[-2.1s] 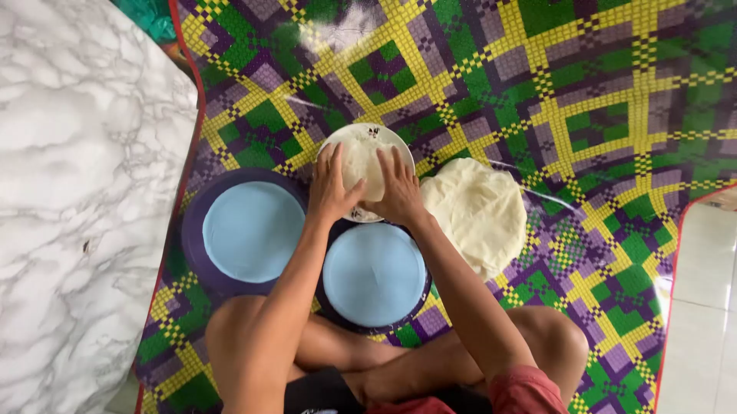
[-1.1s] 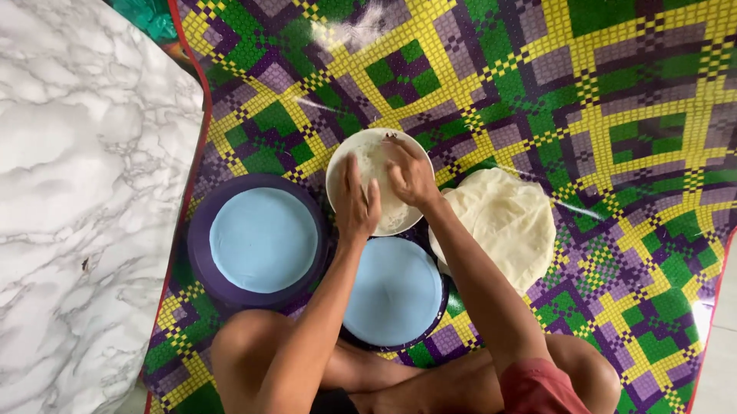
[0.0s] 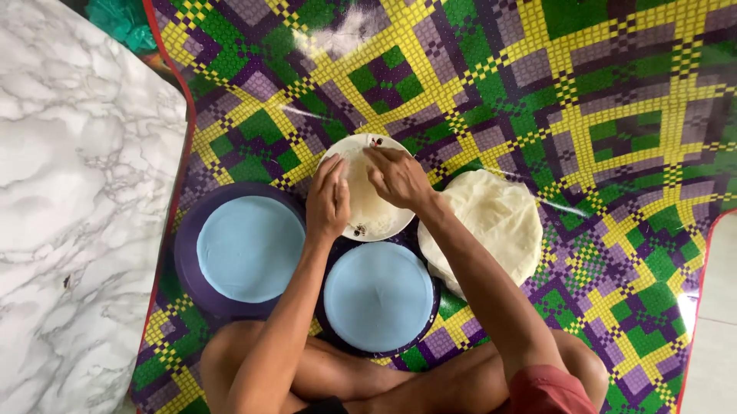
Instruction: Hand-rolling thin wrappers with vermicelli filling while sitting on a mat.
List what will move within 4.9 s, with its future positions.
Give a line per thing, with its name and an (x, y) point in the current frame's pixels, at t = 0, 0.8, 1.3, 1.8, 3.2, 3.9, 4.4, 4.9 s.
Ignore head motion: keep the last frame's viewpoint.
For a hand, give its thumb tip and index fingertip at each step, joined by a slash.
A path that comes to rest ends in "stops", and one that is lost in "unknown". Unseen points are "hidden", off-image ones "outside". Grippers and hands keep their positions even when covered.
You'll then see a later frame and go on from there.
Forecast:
left hand: (342, 179)/(345, 159) (351, 184)/(351, 160) (345, 182)/(337, 157) (351, 176)/(357, 151) (354, 292)/(339, 269) (356, 292)/(337, 269) (351, 299)/(312, 280) (362, 304)/(336, 280)
right hand: (370, 168)/(362, 150) (389, 168)/(382, 153) (401, 173)/(397, 154) (400, 168)/(388, 146) (372, 298)/(363, 279) (402, 309)/(397, 285) (368, 321)/(368, 293) (368, 310)/(369, 283)

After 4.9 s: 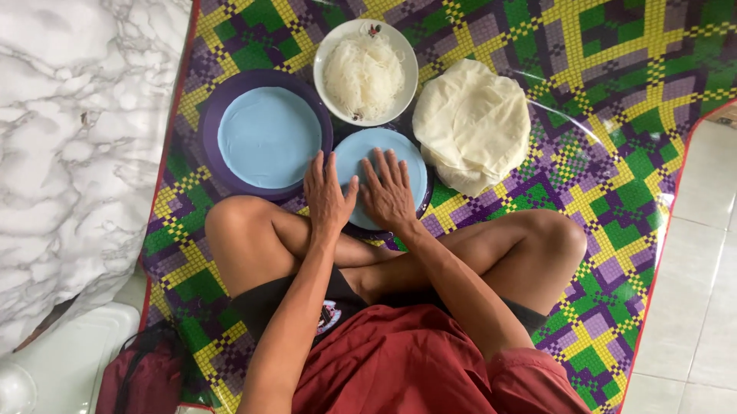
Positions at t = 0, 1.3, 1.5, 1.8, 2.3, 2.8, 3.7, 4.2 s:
thin round pale wrapper: (471, 124) (475, 120) (477, 120) (477, 124) (454, 125) (372, 217) (377, 173) (376, 174)
left hand: (356, 177)/(333, 153) (441, 167)/(441, 139) (446, 164)/(449, 145) (437, 164)/(441, 146) (418, 115)/(426, 127) (375, 201)/(375, 214) (366, 185)/(364, 166) (381, 185)/(364, 154)
right hand: (362, 187)/(363, 160) (461, 160)/(465, 157) (476, 155)/(472, 158) (480, 157)/(474, 160) (442, 147)/(439, 145) (393, 212)/(388, 155) (395, 187)/(391, 173) (401, 161)/(397, 148)

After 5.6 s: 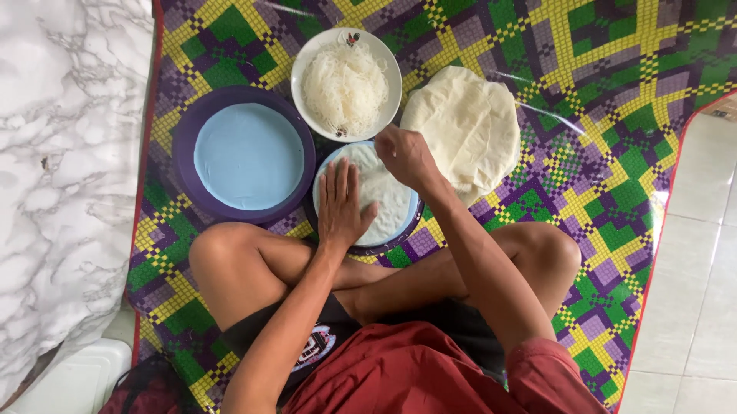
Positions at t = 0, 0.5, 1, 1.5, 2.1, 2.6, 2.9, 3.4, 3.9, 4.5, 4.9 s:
left hand: (380, 199)/(355, 163) (367, 193)/(346, 165) (366, 200)/(340, 171) (355, 197)/(336, 171) (358, 199)/(340, 171) (352, 198)/(329, 172) (364, 197)/(348, 170) (368, 196)/(359, 166) (331, 182)/(317, 163) (323, 194)/(322, 190) (334, 167)/(329, 169)
right hand: (380, 148)/(377, 145) (387, 164)/(378, 145) (373, 203)/(369, 178) (362, 203)/(359, 174) (365, 202)/(364, 174) (381, 203)/(378, 173) (377, 199)/(376, 168) (370, 196)/(370, 166) stops

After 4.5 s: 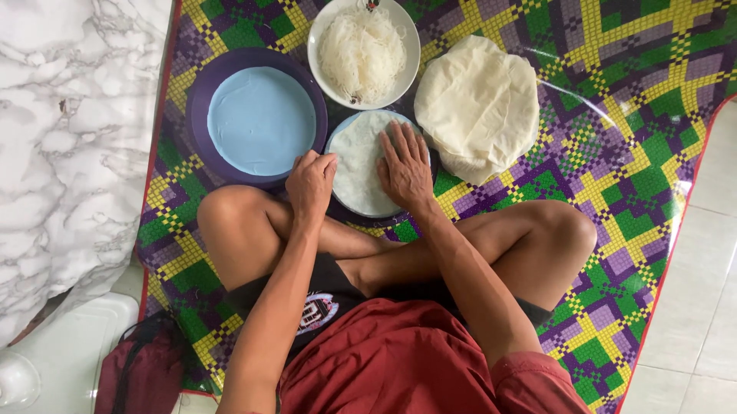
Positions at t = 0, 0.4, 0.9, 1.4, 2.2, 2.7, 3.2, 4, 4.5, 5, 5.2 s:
thin round pale wrapper: (370, 163) (376, 163) (375, 160) (377, 164) (379, 163) (387, 171) (391, 179) (396, 181) (383, 177) (393, 182) (390, 173)
left hand: (333, 159)/(331, 156) (345, 130)/(340, 132) (357, 107)/(350, 114) (366, 152)/(353, 122) (358, 142)/(356, 137) (370, 176)/(370, 132) (381, 179)/(386, 173) (393, 188)/(395, 173) (381, 186)/(380, 181) (383, 174)/(385, 173) (380, 168)/(386, 171)
right hand: (380, 161)/(381, 132) (379, 159)/(378, 131) (377, 154)/(376, 127) (378, 160)/(388, 129) (391, 163)/(397, 136) (390, 172)/(392, 166) (401, 172)/(399, 173) (402, 177)/(397, 166) (389, 185)/(386, 178) (397, 173)/(393, 167) (403, 171)/(397, 166)

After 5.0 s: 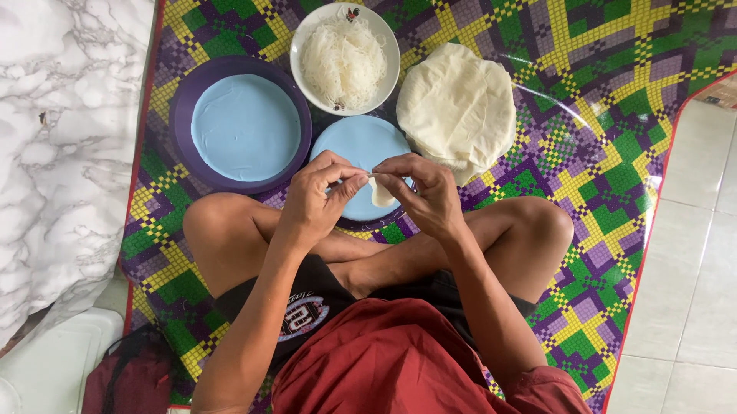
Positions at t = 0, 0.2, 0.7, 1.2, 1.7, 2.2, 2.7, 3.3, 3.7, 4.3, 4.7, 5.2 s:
thin round pale wrapper: (375, 184) (373, 175) (370, 183) (375, 180) (369, 197) (375, 124) (364, 163) stops
left hand: (366, 177)/(368, 176) (363, 171)/(369, 173) (365, 177)/(366, 181) (373, 177)/(370, 177) (361, 183)/(359, 180) (366, 169)/(365, 167) (361, 218)/(358, 215) (361, 195)/(347, 161) (386, 199)/(383, 159) (321, 171)/(335, 168) (344, 170)/(350, 152) (373, 199)/(342, 152)
right hand: (380, 175)/(375, 170) (385, 173)/(380, 168) (381, 175)/(376, 156) (382, 176)/(377, 153) (387, 189)/(379, 185) (390, 164)/(385, 161) (383, 212)/(384, 211) (377, 190)/(373, 161) (356, 182)/(376, 215) (403, 171)/(385, 169) (394, 177)/(382, 160) (369, 185)/(368, 152)

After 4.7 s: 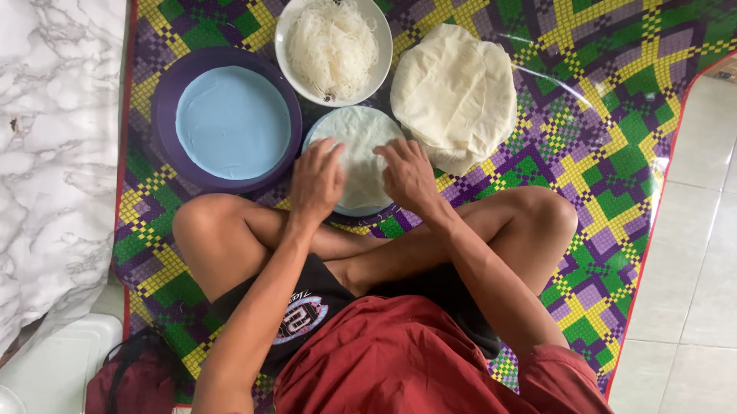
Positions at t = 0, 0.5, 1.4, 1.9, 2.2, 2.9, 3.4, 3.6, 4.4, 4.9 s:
left hand: (337, 164)/(343, 145) (369, 192)/(334, 145) (354, 181)/(329, 148) (349, 174)/(322, 139) (347, 170)/(321, 137) (340, 174)/(324, 143) (333, 186)/(317, 160) (318, 174)/(307, 153) (353, 185)/(337, 154) (353, 186)/(326, 154)
right hand: (390, 169)/(377, 152) (364, 178)/(362, 144) (368, 176)/(360, 143) (387, 166)/(400, 128) (383, 167)/(382, 139) (397, 163)/(408, 136) (401, 161)/(401, 137) (400, 157)/(401, 138) (370, 212)/(370, 205) (369, 212)/(370, 209)

